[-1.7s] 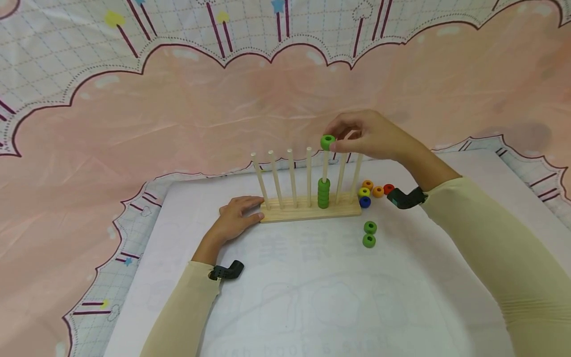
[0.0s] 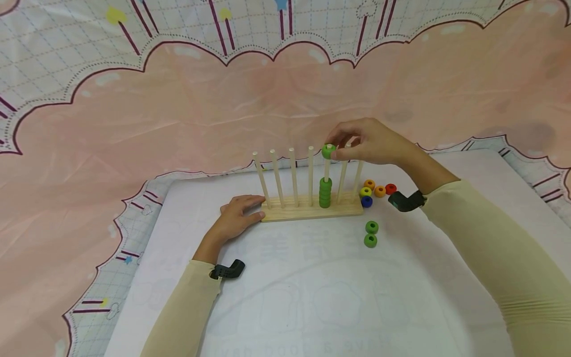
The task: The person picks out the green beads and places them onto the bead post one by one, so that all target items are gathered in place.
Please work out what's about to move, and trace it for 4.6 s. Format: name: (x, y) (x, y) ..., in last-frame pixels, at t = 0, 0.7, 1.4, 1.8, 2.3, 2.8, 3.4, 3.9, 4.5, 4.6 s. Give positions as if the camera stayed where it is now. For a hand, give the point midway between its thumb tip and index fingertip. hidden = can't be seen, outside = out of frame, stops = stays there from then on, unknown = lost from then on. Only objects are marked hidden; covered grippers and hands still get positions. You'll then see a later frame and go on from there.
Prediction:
green wooden bead: (329, 152) (326, 176) stops
green wooden bead: (370, 241) (370, 241) (370, 241) (370, 241) (370, 241) (370, 241) (370, 241) (368, 238) (366, 230) (366, 229)
right hand: (323, 152) (328, 153) (353, 167) (357, 175) (361, 189) (363, 206) (363, 230) (362, 238) (359, 230) (360, 229)

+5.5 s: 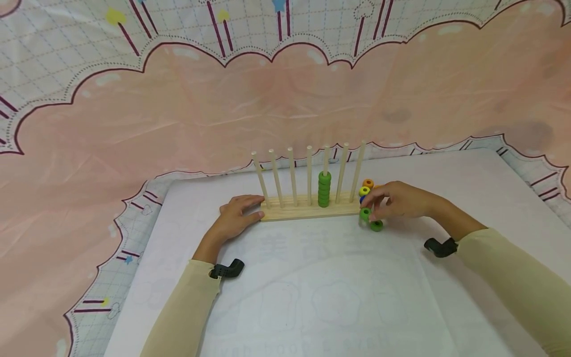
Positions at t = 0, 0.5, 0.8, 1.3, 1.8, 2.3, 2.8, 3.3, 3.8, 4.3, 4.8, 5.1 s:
green wooden bead: (365, 214) (366, 207) (366, 202) (366, 192) (367, 183) (368, 166) (358, 146) (337, 138) (326, 140) (327, 150) stops
right hand: (359, 215) (360, 207) (361, 202) (360, 193) (361, 183) (362, 168) (352, 145) (331, 137) (320, 141) (320, 149) stops

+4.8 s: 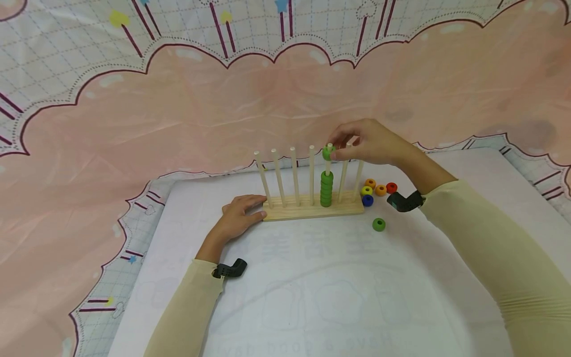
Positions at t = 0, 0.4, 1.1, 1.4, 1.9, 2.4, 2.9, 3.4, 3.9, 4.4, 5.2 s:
green wooden bead: (328, 153) (328, 154) (328, 169) stops
right hand: (323, 153) (323, 153) (325, 152) (332, 152) (346, 159) (353, 177) (361, 191) (367, 210) (370, 222) stops

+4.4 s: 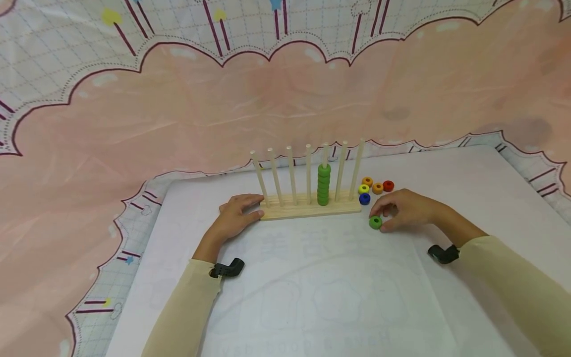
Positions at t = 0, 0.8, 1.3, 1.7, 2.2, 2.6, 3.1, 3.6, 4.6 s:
green wooden bead: (376, 222) (375, 217) (376, 210) (376, 196) (379, 180) (378, 165) (375, 141) (352, 134) (326, 140)
right hand: (368, 224) (369, 220) (369, 211) (367, 199) (371, 183) (370, 169) (366, 145) (344, 136) (319, 142)

